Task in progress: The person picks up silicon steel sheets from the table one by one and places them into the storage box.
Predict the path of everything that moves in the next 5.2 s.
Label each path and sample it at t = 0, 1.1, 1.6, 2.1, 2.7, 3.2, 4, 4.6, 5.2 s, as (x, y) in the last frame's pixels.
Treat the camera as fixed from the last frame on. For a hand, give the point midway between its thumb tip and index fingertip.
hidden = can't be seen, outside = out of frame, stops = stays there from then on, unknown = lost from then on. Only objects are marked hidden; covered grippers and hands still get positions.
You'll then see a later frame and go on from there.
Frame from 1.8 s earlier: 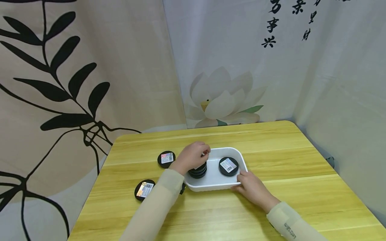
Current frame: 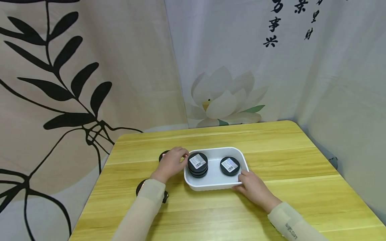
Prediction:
left hand: (185, 157) (173, 156) (170, 157) (168, 157) stops

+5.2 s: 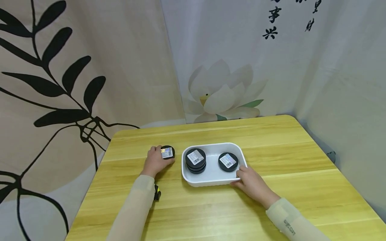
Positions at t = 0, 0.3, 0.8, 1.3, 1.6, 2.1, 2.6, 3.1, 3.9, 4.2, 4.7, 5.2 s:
black round steel disc with barcode label: (167, 153) (169, 150) (171, 148) (175, 145) (177, 143) (181, 143) (186, 142) (192, 141) (202, 141) (205, 141) (211, 144) (215, 146)
left hand: (164, 152) (166, 150) (168, 148) (172, 145) (175, 144) (179, 144) (183, 142) (190, 141) (200, 141) (204, 142) (210, 145) (214, 147)

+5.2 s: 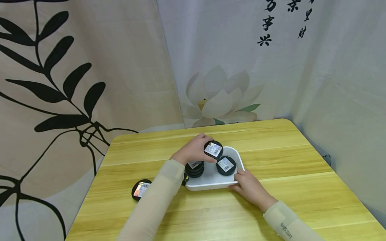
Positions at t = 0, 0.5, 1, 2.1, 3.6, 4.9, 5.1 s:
black round steel disc with barcode label: (213, 149) (216, 152) (218, 153) (224, 156) (227, 161) stops
left hand: (212, 150) (215, 153) (217, 154) (223, 158) (226, 163) stops

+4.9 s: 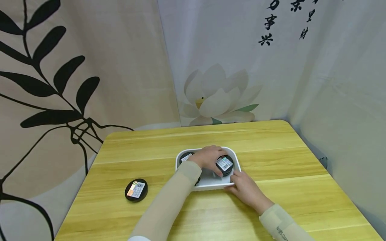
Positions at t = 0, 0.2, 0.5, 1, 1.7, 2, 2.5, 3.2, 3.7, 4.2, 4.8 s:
left hand: (222, 165) (222, 165) (221, 165) (221, 164) (222, 164) (222, 161) (221, 157) (218, 154) (213, 156) (208, 157) (200, 161)

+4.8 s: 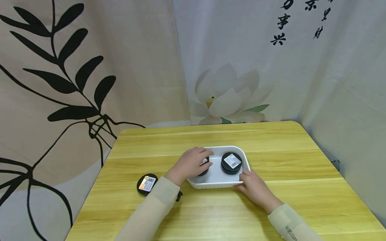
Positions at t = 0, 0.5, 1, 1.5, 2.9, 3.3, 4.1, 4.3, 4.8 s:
left hand: (209, 159) (206, 161) (203, 162) (199, 163) (186, 167) (183, 167) (180, 167) (179, 168) (177, 169)

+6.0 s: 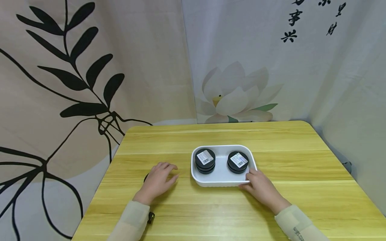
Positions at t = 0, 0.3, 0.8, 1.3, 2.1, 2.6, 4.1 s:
black round steel disc with barcode label: (145, 177) (145, 177) (145, 177) (145, 177) (145, 177) (158, 180) (157, 182)
left hand: (174, 173) (173, 174) (169, 174) (165, 176) (159, 177) (157, 177) (155, 179)

